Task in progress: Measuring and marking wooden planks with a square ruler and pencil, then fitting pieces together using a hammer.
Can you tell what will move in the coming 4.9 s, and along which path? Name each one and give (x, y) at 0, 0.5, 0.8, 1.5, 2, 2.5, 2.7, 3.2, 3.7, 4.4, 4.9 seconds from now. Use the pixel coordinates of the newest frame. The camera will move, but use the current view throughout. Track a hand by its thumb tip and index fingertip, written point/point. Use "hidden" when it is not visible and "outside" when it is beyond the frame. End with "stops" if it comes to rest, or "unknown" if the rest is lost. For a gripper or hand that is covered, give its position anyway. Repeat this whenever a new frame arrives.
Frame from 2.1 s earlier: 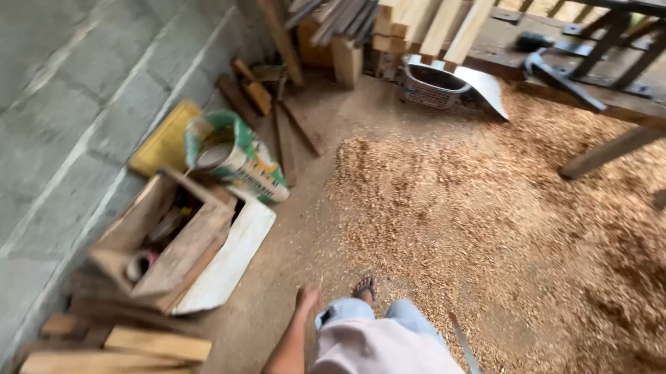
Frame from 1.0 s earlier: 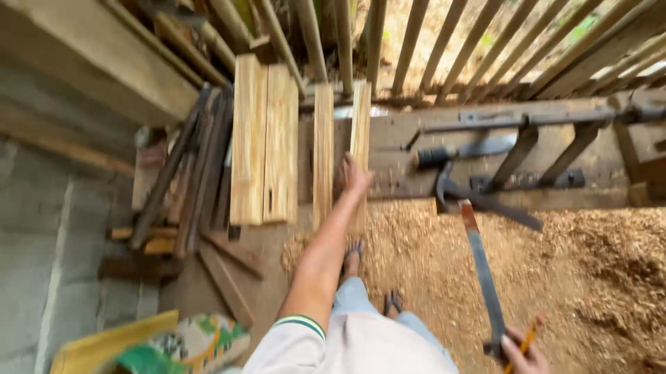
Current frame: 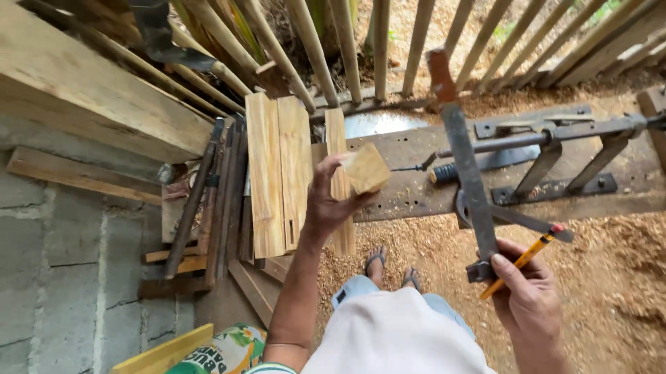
metal square ruler with rusty tip: (465, 166) (353, 160) (342, 163) (336, 172) (334, 169) (330, 175) (328, 178) stops
yellow pencil: (522, 261) (443, 236) (433, 232) (426, 221) (426, 221) (424, 225) (424, 232) (424, 232) (428, 235) (447, 233) (462, 253)
square wooden piece with a mortise slot: (364, 171) (379, 201) (387, 201) (456, 176) (457, 156) (382, 177) (355, 185) (342, 179) (347, 174) (355, 190) (330, 179)
left hand: (376, 200)/(347, 159) (365, 193)/(364, 181) (371, 204)/(360, 195) (375, 218)/(381, 209) (370, 218)/(381, 210) (370, 222)/(377, 215) (370, 225)/(375, 218) (368, 227)/(374, 219) (369, 227)/(375, 219) (371, 227)/(376, 219) (374, 236)/(375, 219)
right hand: (500, 261)/(496, 242) (425, 241)/(414, 221) (412, 239)/(401, 221) (408, 239)/(398, 220) (409, 240)/(398, 221) (405, 242)/(393, 224) (406, 242)/(393, 224) (406, 244)/(393, 227) (412, 242)/(399, 227) (406, 228)/(409, 215) (412, 243)/(414, 232)

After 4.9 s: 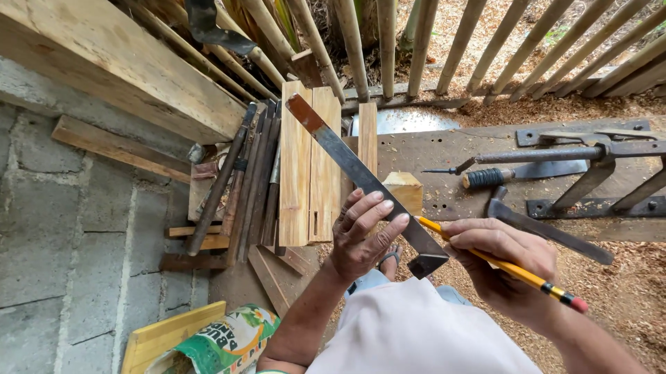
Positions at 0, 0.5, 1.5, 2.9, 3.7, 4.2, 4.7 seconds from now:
metal square ruler with rusty tip: (359, 175) (358, 173) (436, 125) (364, 167) stops
yellow pencil: (502, 264) (502, 210) (528, 243) (462, 251) (463, 252) (465, 252) (463, 246)
left hand: (403, 236)/(406, 219) (398, 224)/(402, 214) (399, 205)/(396, 175) (404, 224)/(411, 222) stops
right hand: (446, 248)/(450, 237) (477, 228)/(473, 212) (493, 244)/(491, 216) (437, 262)/(428, 236) stops

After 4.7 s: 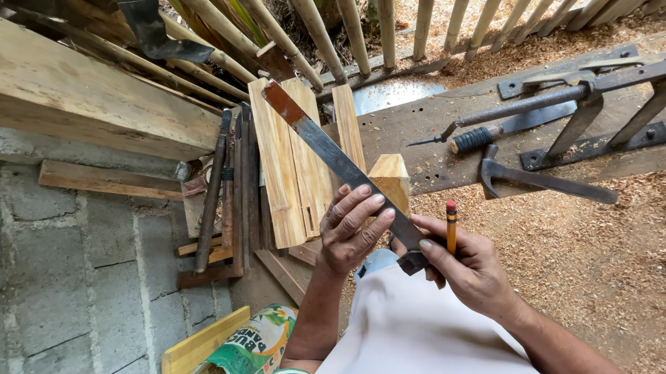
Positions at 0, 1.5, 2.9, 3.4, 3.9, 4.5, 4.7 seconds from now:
metal square ruler with rusty tip: (338, 164) (348, 175) (348, 178) (376, 166) (415, 152) (489, 126) (435, 148)
yellow pencil: (452, 229) (463, 226) (532, 260) (468, 214) (507, 231) (585, 266) (558, 256)
square wooden piece with a mortise slot: (389, 181) (390, 187) (385, 194) (403, 180) (397, 183) (386, 184) (412, 192)
left hand: (387, 221)/(393, 214) (396, 237)/(393, 218) (384, 223)/(389, 217) (340, 179)/(352, 178) (367, 149)/(382, 145) (407, 209)/(375, 162) (416, 219)/(393, 162)
right hand: (428, 247)/(414, 222) (448, 242)/(433, 218) (469, 230)/(456, 224) (435, 228)/(428, 216) unknown

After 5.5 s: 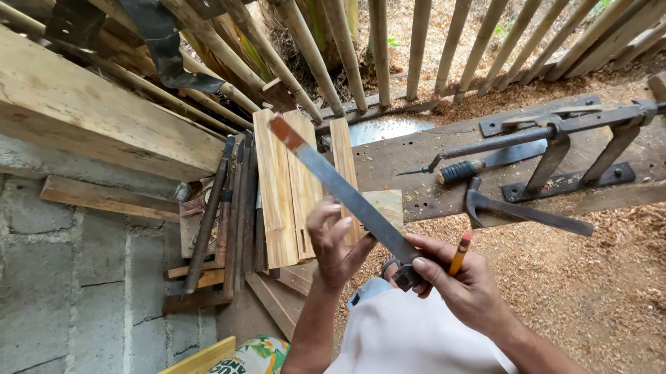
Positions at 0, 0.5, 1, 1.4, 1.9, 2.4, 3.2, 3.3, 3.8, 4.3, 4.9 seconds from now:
yellow pencil: (459, 256) (462, 260) (465, 255) (462, 254) (456, 254) (459, 257) (487, 278) (496, 289) (444, 255) (450, 254) (496, 275)
left hand: (381, 235)/(354, 221) (376, 231)/(380, 223) (374, 230)/(381, 221) (376, 231)/(383, 223) (374, 234)/(382, 230) stops
right hand: (423, 263)/(410, 237) (424, 263)/(409, 237) (426, 260)/(413, 237) (426, 257)/(411, 235) (425, 263)/(405, 239) (428, 265)/(407, 240) (438, 262)/(440, 246) (443, 261)/(447, 246) (430, 268)/(419, 257) (432, 269)/(419, 264) (453, 251)/(444, 232)

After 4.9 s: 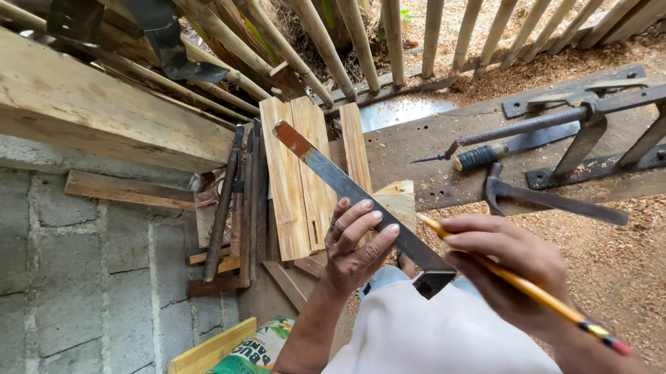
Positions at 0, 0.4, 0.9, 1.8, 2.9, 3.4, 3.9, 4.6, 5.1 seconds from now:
metal square ruler with rusty tip: (360, 198) (355, 193) (348, 191) (479, 109) (376, 156) (352, 183) (348, 179) stops
yellow pencil: (522, 284) (467, 257) (461, 253) (574, 242) (516, 231) (483, 235) (474, 244) (474, 238) (474, 238)
square wooden piece with a mortise slot: (395, 205) (395, 195) (389, 194) (396, 170) (385, 178) (387, 200) (390, 190) stops
left hand: (398, 236)/(398, 232) (398, 238)/(399, 230) (393, 231)/(392, 225) (414, 196)/(378, 150) (395, 205)/(388, 195) (391, 223)/(373, 220) (386, 221)/(392, 215) stops
right hand: (474, 257)/(464, 234) (418, 243)/(414, 223) (417, 241)/(415, 223) (523, 238)/(516, 218) (469, 238)/(455, 216) (443, 247)/(433, 227) (432, 250)/(422, 228) (434, 247)/(421, 226) (434, 245)/(422, 226)

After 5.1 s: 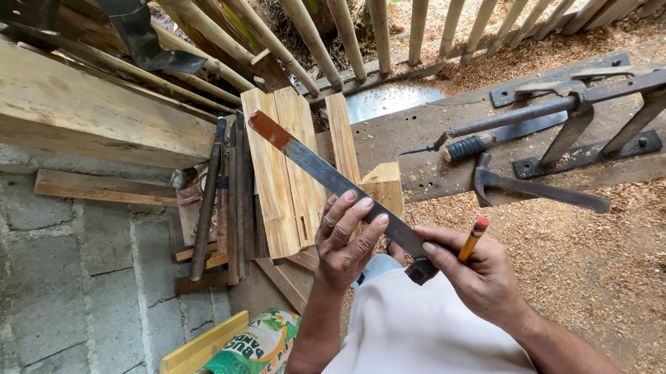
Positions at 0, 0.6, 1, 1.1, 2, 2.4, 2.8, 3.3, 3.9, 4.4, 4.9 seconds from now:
metal square ruler with rusty tip: (335, 184) (336, 183) (337, 184) (338, 185) (345, 197) (343, 196) (345, 199) (341, 199) (367, 209) (628, 176) (576, 294)
yellow pencil: (471, 241) (470, 237) (472, 235) (462, 235) (469, 248) (467, 248) (521, 262) (485, 265) (465, 275) outside (611, 319)
square wooden piece with a mortise slot: (383, 189) (383, 188) (383, 189) (383, 191) (383, 194) (382, 195) (379, 198) (379, 197) (408, 209) (440, 229) (444, 227)
left hand: (380, 226)/(387, 219) (381, 225)/(388, 219) (380, 225)/(387, 219) (383, 228)/(388, 221) (384, 237)/(390, 232) (385, 236)/(390, 232) (388, 234)/(387, 231) (386, 233)/(386, 232) (409, 254)/(414, 254) (466, 281)/(463, 246) (474, 288)/(478, 252)
right hand: (431, 250)/(418, 229) (431, 251)/(418, 230) (433, 248)/(420, 230) (434, 249)/(418, 224) (437, 262)/(418, 238) (437, 261)/(417, 236) (486, 237)/(466, 230) (421, 251)/(410, 238) (448, 272)/(435, 268) (597, 286)/(629, 259) (588, 306)/(581, 291)

